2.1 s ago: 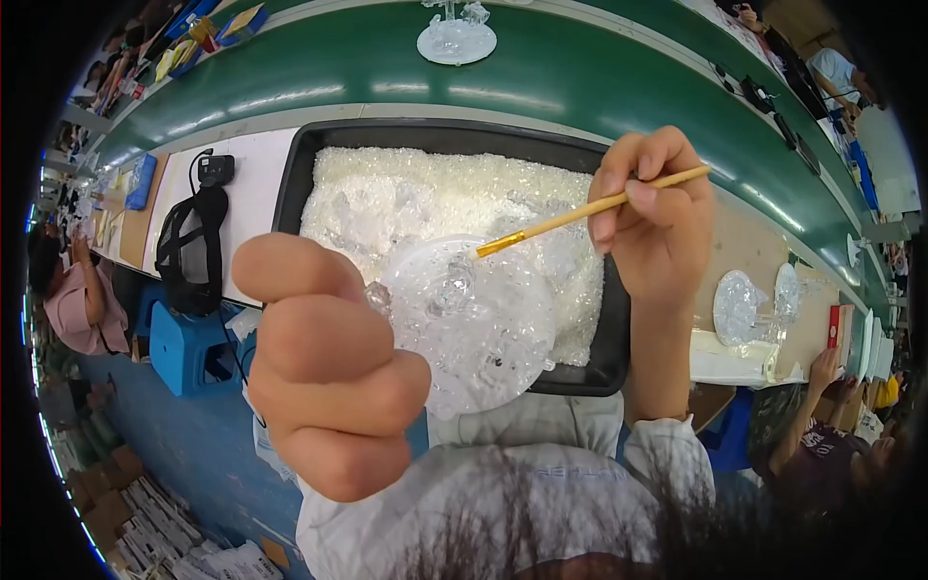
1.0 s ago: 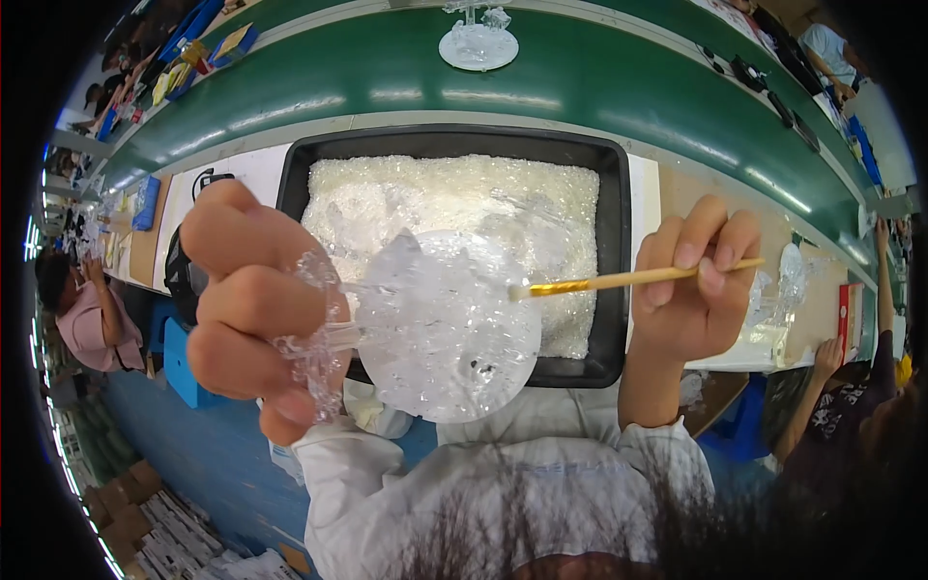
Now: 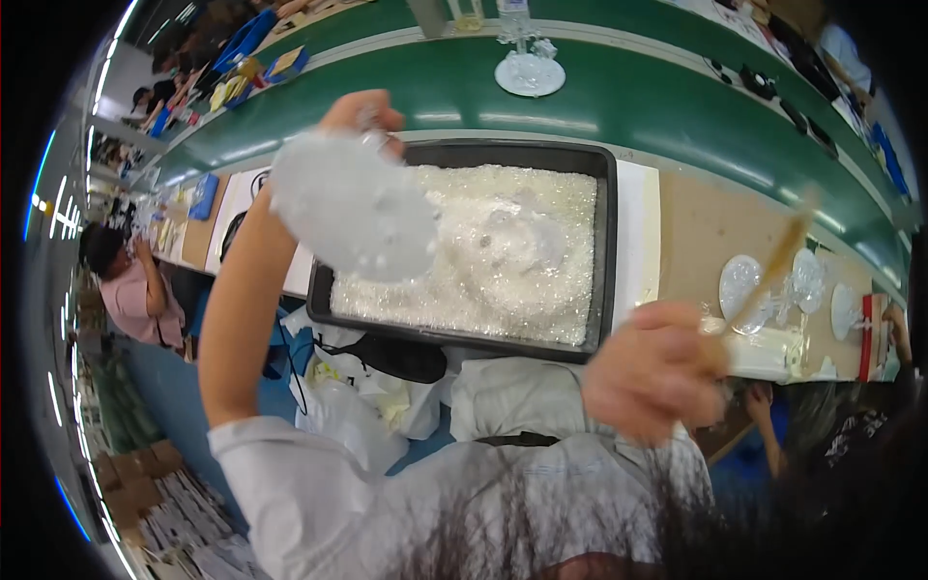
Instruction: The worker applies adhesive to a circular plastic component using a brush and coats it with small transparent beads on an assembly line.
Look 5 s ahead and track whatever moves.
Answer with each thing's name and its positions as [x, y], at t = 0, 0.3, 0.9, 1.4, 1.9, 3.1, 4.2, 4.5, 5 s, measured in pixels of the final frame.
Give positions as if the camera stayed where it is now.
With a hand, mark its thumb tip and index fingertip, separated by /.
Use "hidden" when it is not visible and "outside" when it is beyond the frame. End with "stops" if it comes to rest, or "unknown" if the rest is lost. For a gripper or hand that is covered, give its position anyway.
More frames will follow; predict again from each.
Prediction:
wooden-handled glue brush: [766, 278] [469, 262] [481, 243] [723, 323] [683, 337] [670, 232] [502, 161] [501, 151] [500, 129]
clear plastic ornament with round base: [355, 203] [378, 179] [413, 168] [635, 89] [693, 115] [731, 122] stops
clear plastic ornament with round base: [529, 70] [529, 70] [529, 70] [529, 70] [529, 70] [441, 52] [388, 195] [374, 198] [417, 237]
clear plastic ornament with round base: [519, 236] [519, 236] [519, 236] [519, 236] [519, 236] [519, 236] [424, 265] [432, 253] [441, 236]
left hand: [376, 101]/[385, 124] [422, 128]/[434, 149] [438, 142]/[453, 148] [638, 13]/[617, 26] [717, 105]/[706, 89] outside [336, 159]/[334, 158] [324, 159]/[319, 164] [369, 189]/[363, 196]
right hand: [592, 376]/[631, 399] [512, 340]/[503, 341] [503, 341]/[502, 337] [671, 337]/[668, 348] [644, 357]/[647, 355] [570, 262]/[558, 233] [439, 253]/[416, 237] [422, 224]/[402, 216] [393, 197]/[390, 190]

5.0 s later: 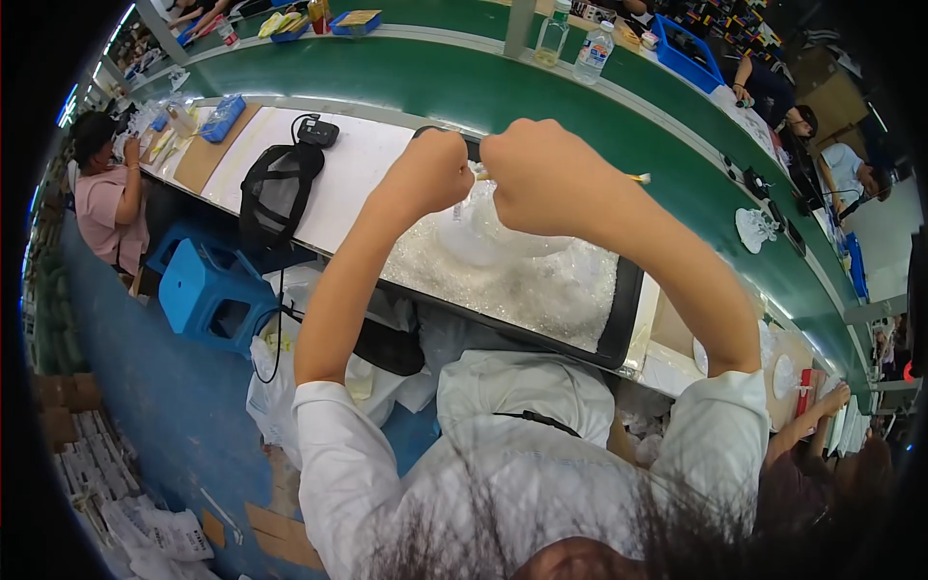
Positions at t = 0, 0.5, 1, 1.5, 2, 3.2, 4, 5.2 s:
wooden-handled glue brush: [632, 178] [564, 185] [610, 167] [590, 143] [478, 151] [500, 118] [520, 133] [642, 234]
clear plastic ornament with round base: [464, 229] [462, 237] [477, 224] [475, 228] [482, 221] [476, 248] [468, 241] [473, 227]
clear plastic ornament with round base: [529, 236] [550, 181] [533, 245] [535, 224] [544, 214] [521, 211] [532, 220] [537, 171]
left hand: [454, 169]/[444, 173] [454, 189]/[447, 182] [457, 186]/[448, 184] [460, 184]/[463, 175] [470, 188]/[479, 173] [461, 204]/[474, 187] [491, 180]/[491, 174] [477, 169]/[465, 168]
right hand: [522, 189]/[514, 181] [487, 216]/[476, 205] [519, 190]/[508, 182] [499, 186]/[481, 178] [525, 167]/[520, 164] [509, 167]/[495, 164] [526, 176]/[513, 172] [572, 253]/[550, 227]

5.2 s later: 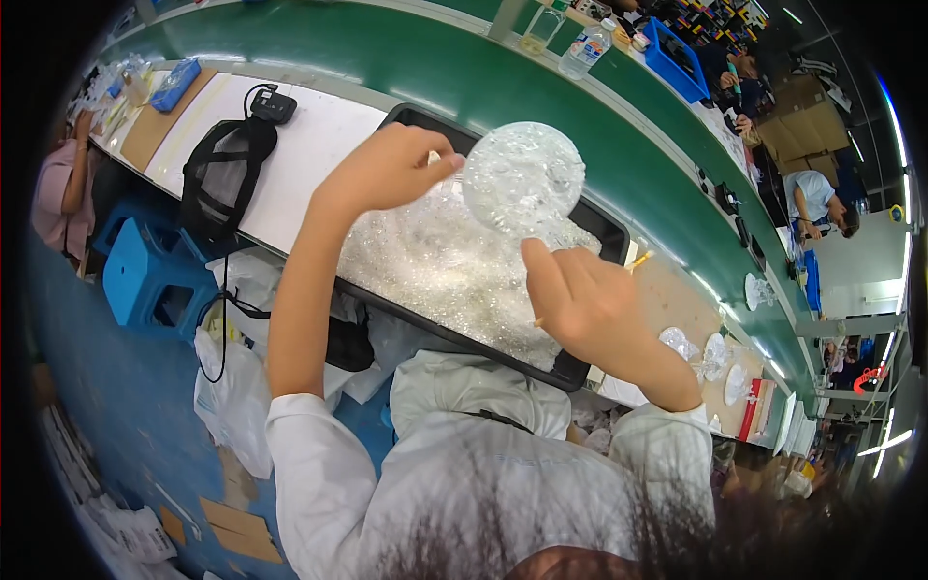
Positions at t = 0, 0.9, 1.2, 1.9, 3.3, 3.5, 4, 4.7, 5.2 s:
wooden-handled glue brush: [632, 267] [604, 258] [618, 259] hidden [661, 330] [660, 328] [659, 322] [657, 314] [653, 300]
clear plastic ornament with round base: [432, 220] hidden hidden [429, 215] [460, 236] [466, 232] [459, 240] [435, 245] hidden
clear plastic ornament with round base: [523, 181] [449, 207] [471, 203] [521, 234] [546, 308] [547, 309] [558, 306] [551, 311] [546, 288]
left hand: [449, 165]/[434, 161] [392, 127]/[407, 136] [377, 132]/[391, 132] [450, 170]/[428, 158] [448, 237]/[470, 225] [431, 247]/[476, 243] [400, 270]/[435, 261] [377, 278]/[401, 271] [503, 276]/[555, 234]
right hand: [552, 277]/[534, 250] [531, 281]/[522, 280] [540, 281]/[535, 272] [558, 275]/[564, 257] [597, 364]/[596, 352] [598, 364]/[599, 351] [598, 361]/[606, 355] [593, 349]/[602, 344] [586, 319]/[579, 302]

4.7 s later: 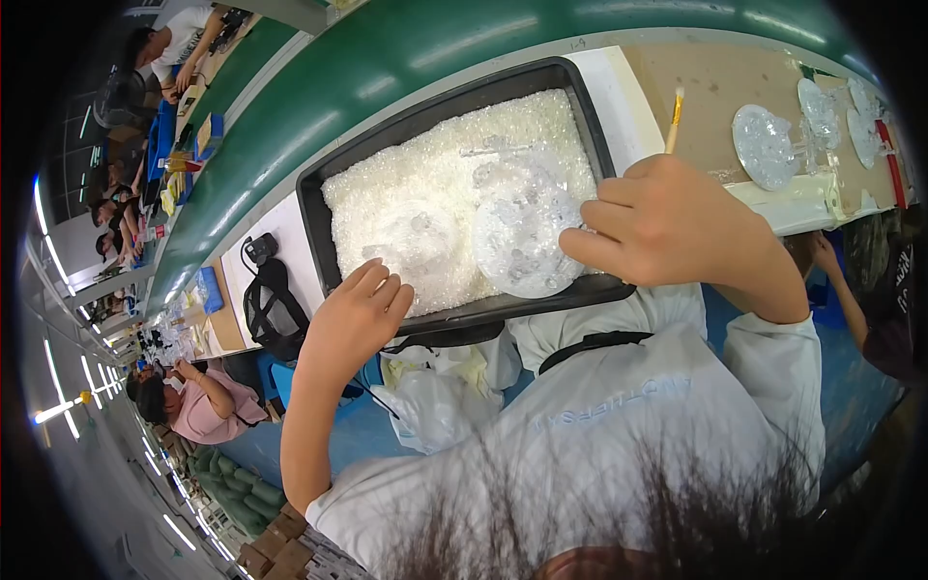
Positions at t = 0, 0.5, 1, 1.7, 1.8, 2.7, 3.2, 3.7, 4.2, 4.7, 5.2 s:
wooden-handled glue brush: [671, 138] [643, 128] [620, 192] [596, 214] [611, 223] [505, 208] [491, 160] [487, 124] [515, 27] [477, 132] outside
clear plastic ornament with round base: [525, 238] [482, 233] [422, 210] [403, 216] [391, 227] [408, 186] [394, 175] [406, 184] [417, 185] [418, 192] [416, 194]
left hand: [388, 309]/[400, 289] [419, 272]/[410, 207] [439, 297]/[432, 298] [447, 256]/[458, 285] [444, 260]/[450, 286] [438, 245]/[415, 246] [429, 223]/[409, 219] [438, 215]/[416, 208] [434, 224]/[422, 209] [432, 226]/[412, 206] [428, 221]/[399, 197]
right hand: [615, 236]/[615, 231] [569, 218]/[537, 213] [537, 271]/[519, 253] [529, 288]/[501, 279] [554, 296]/[524, 285] [599, 194]/[576, 184] [581, 148]/[557, 131] [581, 137]/[558, 118] [560, 125]/[533, 115] [549, 121]/[519, 117] [501, 35]/[465, 28]

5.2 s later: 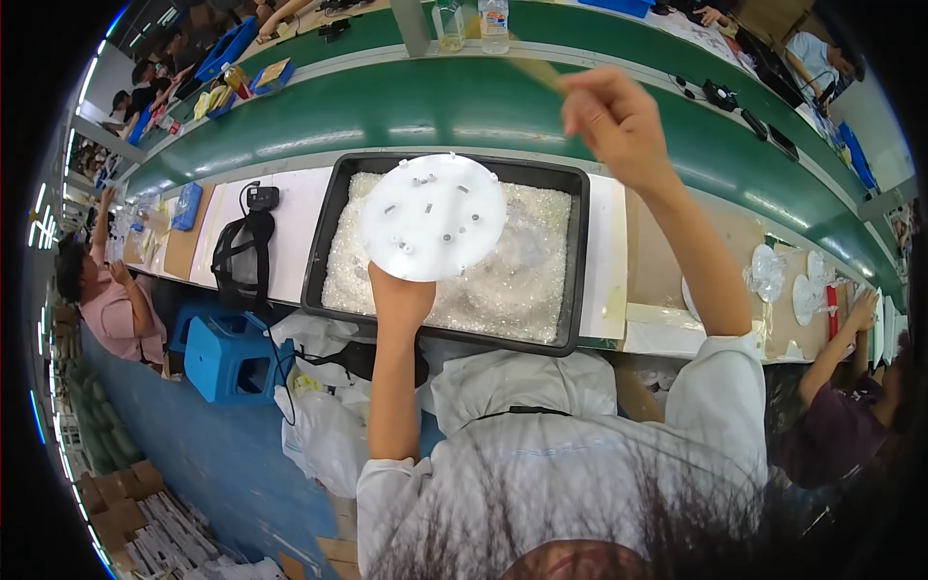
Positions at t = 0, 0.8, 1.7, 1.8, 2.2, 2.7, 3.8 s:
wooden-handled glue brush: [548, 77] [479, 69] [675, 188] [523, 263] [490, 260] [491, 261] [601, 166]
clear plastic ornament with round base: [432, 217] [458, 225] [470, 197] [482, 195] [486, 192] [491, 201] [477, 210]
left hand: [430, 242]/[417, 213] [449, 249]/[439, 209] [443, 232]/[433, 205] [449, 233]/[439, 209] [454, 231]/[438, 214] [454, 235]/[438, 217] [449, 239]/[438, 211]
right hand: [562, 134]/[545, 118] [532, 116]/[519, 115] [596, 274]/[587, 263] [584, 274]/[573, 262] [545, 288]/[528, 285] [558, 303]/[514, 302] [653, 220]/[583, 242]

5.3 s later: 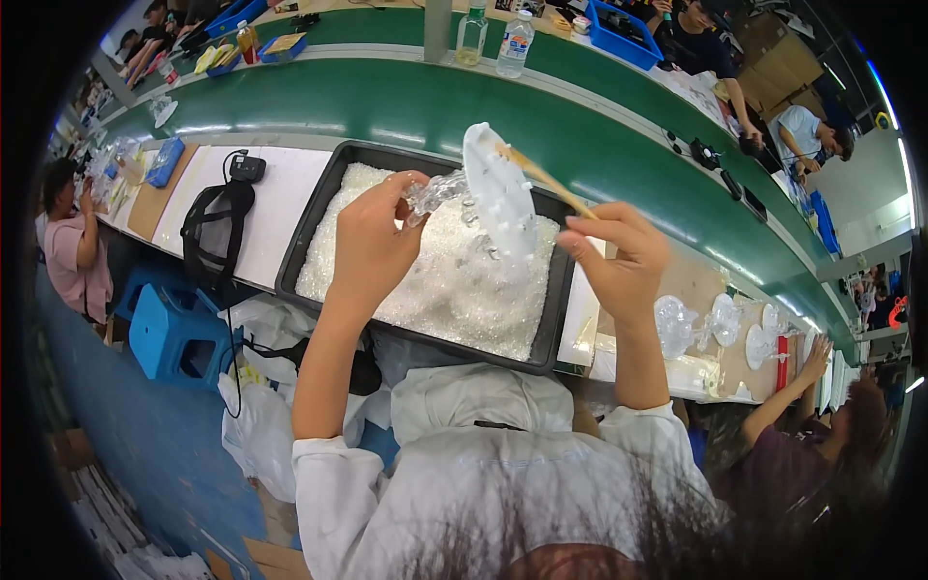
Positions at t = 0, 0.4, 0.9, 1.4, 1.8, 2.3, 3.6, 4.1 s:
wooden-handled glue brush: [558, 190] [553, 159] [520, 150] [550, 159] hidden hidden hidden [613, 268]
clear plastic ornament with round base: [493, 200] [477, 210] [496, 218] [519, 221] [534, 228] [544, 236] [521, 223] [486, 189]
left hand: [424, 209]/[422, 181] [394, 214]/[409, 189] [432, 197]/[445, 177] [394, 195]/[389, 185] [424, 217]/[412, 216] [452, 211]/[428, 203] [503, 157]/[505, 146] [452, 135]/[453, 128]
right hand: [570, 233]/[574, 215] [552, 225]/[544, 205] [529, 222]/[505, 213] [572, 210]/[545, 211] [603, 215]/[573, 213] [612, 218]/[581, 213] [584, 211]/[546, 213] [661, 285]/[635, 275]

